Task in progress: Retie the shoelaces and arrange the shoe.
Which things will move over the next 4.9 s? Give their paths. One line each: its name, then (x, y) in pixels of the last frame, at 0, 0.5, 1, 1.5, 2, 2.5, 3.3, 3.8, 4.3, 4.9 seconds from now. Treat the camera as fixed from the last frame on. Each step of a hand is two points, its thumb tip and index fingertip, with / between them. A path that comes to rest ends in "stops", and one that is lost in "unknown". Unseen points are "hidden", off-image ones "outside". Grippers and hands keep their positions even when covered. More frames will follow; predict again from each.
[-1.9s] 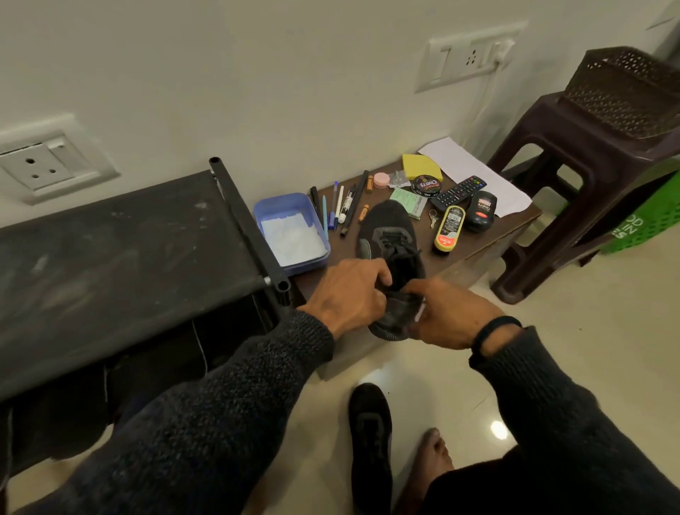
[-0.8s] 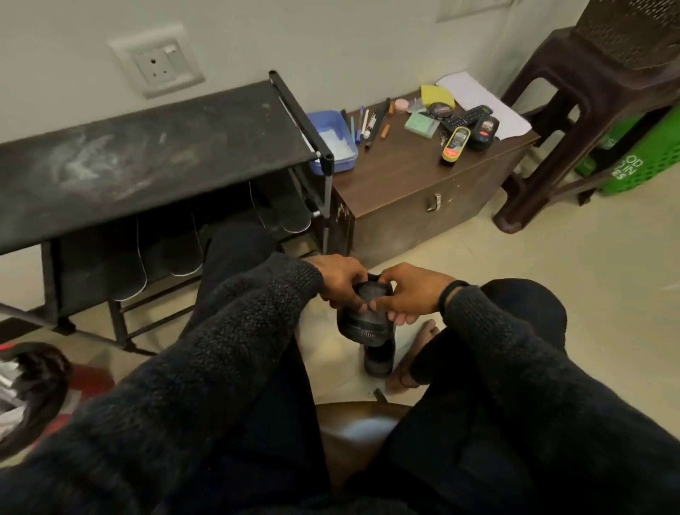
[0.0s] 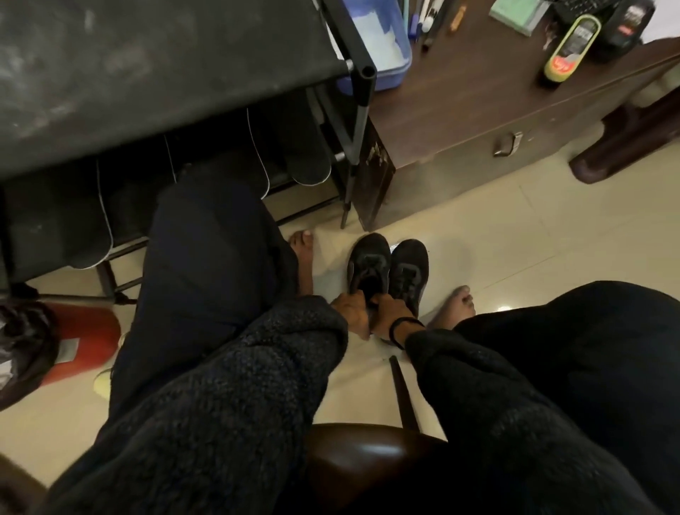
yellow and grey sneaker with black laces: (123, 342) (123, 342) (123, 342) (123, 342) (123, 342) (90, 395) outside outside outside (507, 81)
left hand: (369, 340)/(357, 299) (356, 303)/(346, 282) (144, 286)/(145, 258) outside (199, 377)/(195, 369) (185, 378)/(178, 370) outside unknown
right hand: (365, 332)/(371, 306) (352, 288)/(357, 286) (142, 261)/(142, 273) outside (108, 362)/(117, 349) (92, 363)/(104, 340) outside unknown

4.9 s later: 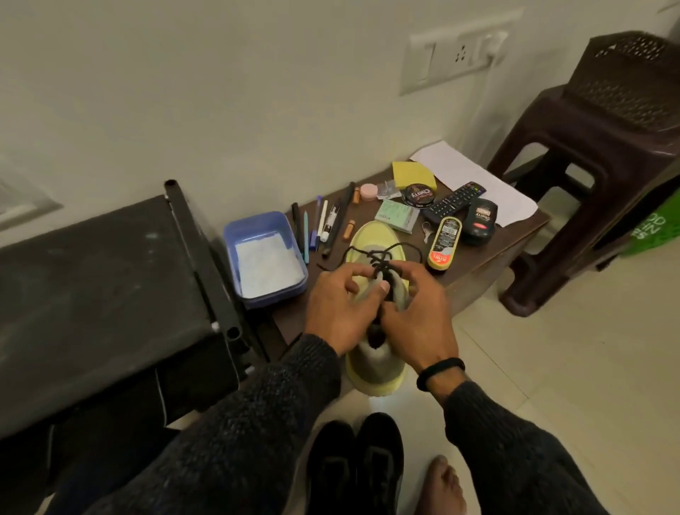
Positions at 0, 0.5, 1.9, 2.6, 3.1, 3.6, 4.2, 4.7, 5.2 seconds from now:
yellow and grey sneaker with black laces: (375, 308) (378, 303) (387, 291) (386, 287) (388, 294) stops
left hand: (386, 281)/(378, 272) (354, 245)/(354, 240) (314, 182)/(309, 203) (364, 254)/(362, 270) (343, 284)/(324, 274) (387, 261)/(395, 256) (383, 258)/(391, 254) (377, 250)/(387, 247) (392, 251)/(392, 248)
right hand: (382, 298)/(386, 263) (416, 239)/(429, 233) (399, 279)/(411, 289) (473, 230)/(474, 229) (430, 255)/(429, 236) (407, 263)/(398, 264) (405, 264)/(397, 263) (408, 256)/(402, 251) (414, 256)/(410, 259)

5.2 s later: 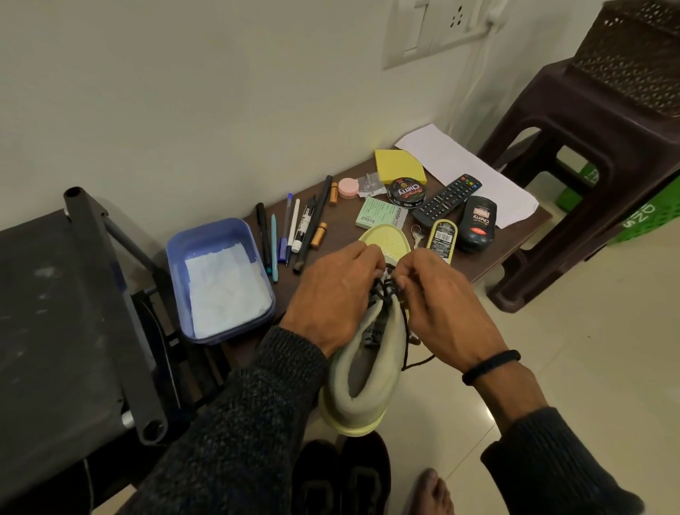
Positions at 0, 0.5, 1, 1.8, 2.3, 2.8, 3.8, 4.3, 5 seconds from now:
yellow and grey sneaker with black laces: (370, 327) (368, 326) (364, 334) (367, 327) (358, 329) (355, 326) (360, 318) (361, 318) (360, 325)
left hand: (378, 273)/(378, 270) (379, 258)/(369, 259) (353, 314)/(334, 318) (348, 316)/(337, 328) (356, 314)/(338, 291) (349, 332)/(333, 307) (343, 248)/(343, 247) (320, 244)/(326, 245) (277, 209)/(291, 219)
right hand: (405, 279)/(401, 284) (396, 265)/(391, 266) (354, 320)/(367, 309) (371, 337)/(369, 311) (366, 333)/(371, 325) (362, 285)/(389, 270) (384, 302)/(386, 300) (418, 279)/(419, 286) (482, 260)/(495, 258)

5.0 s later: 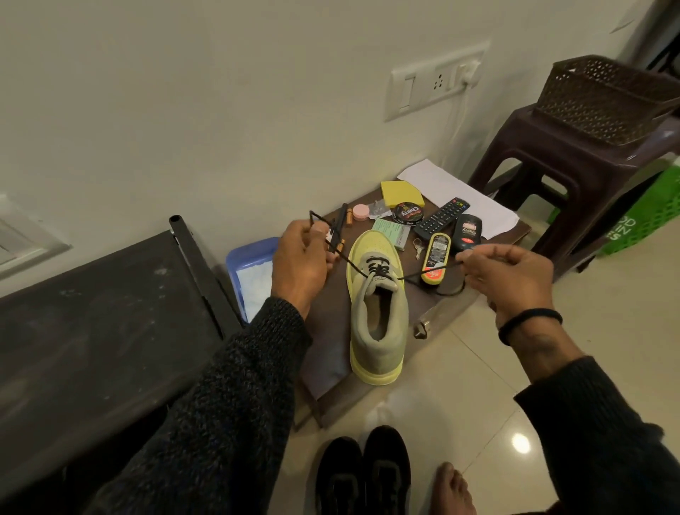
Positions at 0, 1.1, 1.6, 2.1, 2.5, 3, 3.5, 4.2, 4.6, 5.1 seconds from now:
yellow and grey sneaker with black laces: (377, 306) (374, 344) (359, 365) (358, 338) (356, 330) (360, 325) (349, 348) (363, 326) stops
left hand: (317, 224)/(325, 231) outside outside (404, 180)/(383, 199) (395, 161)/(396, 181) (338, 254)/(344, 255) (357, 307)/(371, 306) (346, 308)/(337, 304) (346, 316)/(335, 312) (356, 311)/(342, 301)
right hand: (462, 254)/(471, 253) outside outside (427, 8)/outside (385, 225)/(371, 224) (382, 235)/(383, 248) (353, 303)/(353, 300) (356, 329)/(356, 326) (358, 316)/(358, 316) (367, 308)/(376, 274)

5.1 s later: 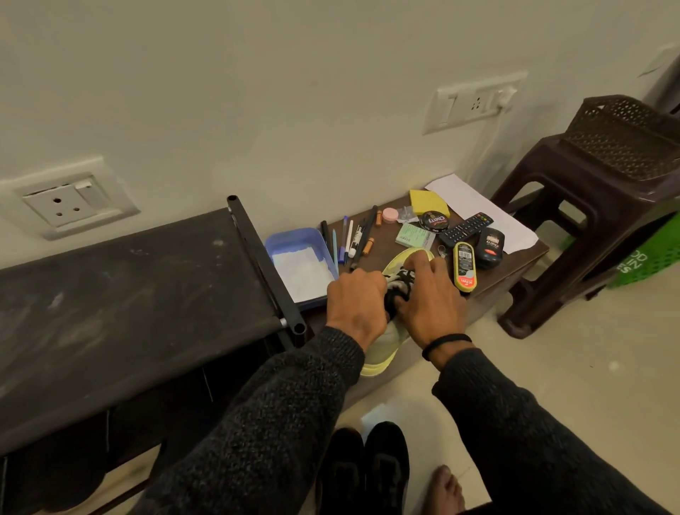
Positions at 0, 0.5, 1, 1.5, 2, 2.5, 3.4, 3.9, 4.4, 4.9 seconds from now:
yellow and grey sneaker with black laces: (393, 309) (395, 305) (396, 303) (392, 303) (393, 303) (402, 300) (410, 298) (408, 298) (405, 299) (405, 304)
left hand: (389, 298)/(377, 288) (395, 292)/(379, 294) (392, 297)/(385, 269) (396, 277)/(398, 268) (391, 288)/(392, 281) (397, 290)/(399, 276) (409, 281)/(406, 276) (405, 289)/(403, 258) (409, 286)/(401, 260) (399, 291)/(393, 268)
right hand: (398, 298)/(410, 267) (406, 301)/(400, 293) (402, 301)/(402, 299) (392, 298)/(398, 302) (397, 303)/(395, 304) (414, 290)/(423, 269) (419, 293)/(426, 280) (413, 282)/(425, 267) (414, 280)/(419, 279) (407, 292)/(419, 276)

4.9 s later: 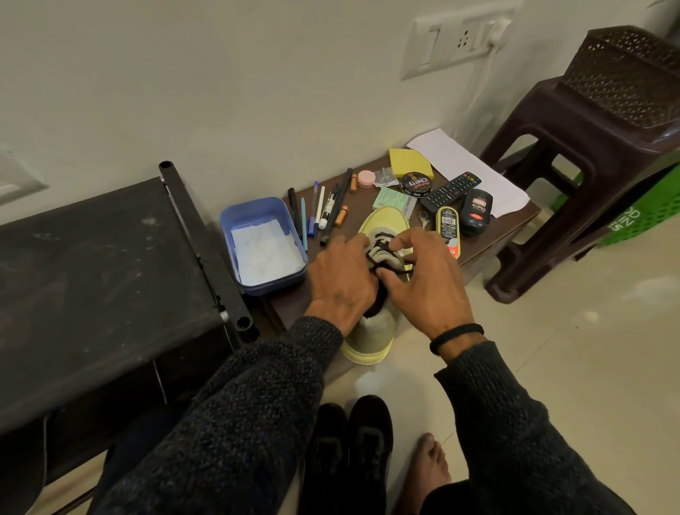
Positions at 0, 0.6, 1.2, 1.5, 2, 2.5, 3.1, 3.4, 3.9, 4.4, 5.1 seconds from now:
yellow and grey sneaker with black laces: (377, 284) (376, 283) (377, 280) (377, 279) (382, 297) hidden outside (220, 491) outside hidden hidden
left hand: (373, 267)/(366, 241) (371, 273)/(363, 243) (371, 262)/(373, 244) (373, 269)/(375, 248) (371, 339)/(374, 323) outside outside outside/(235, 507) (196, 505)/(197, 486) outside outside
right hand: (380, 270)/(393, 250) (363, 308)/(405, 263) (395, 272)/(398, 263) (384, 259)/(408, 236) (391, 350)/(383, 300) unknown

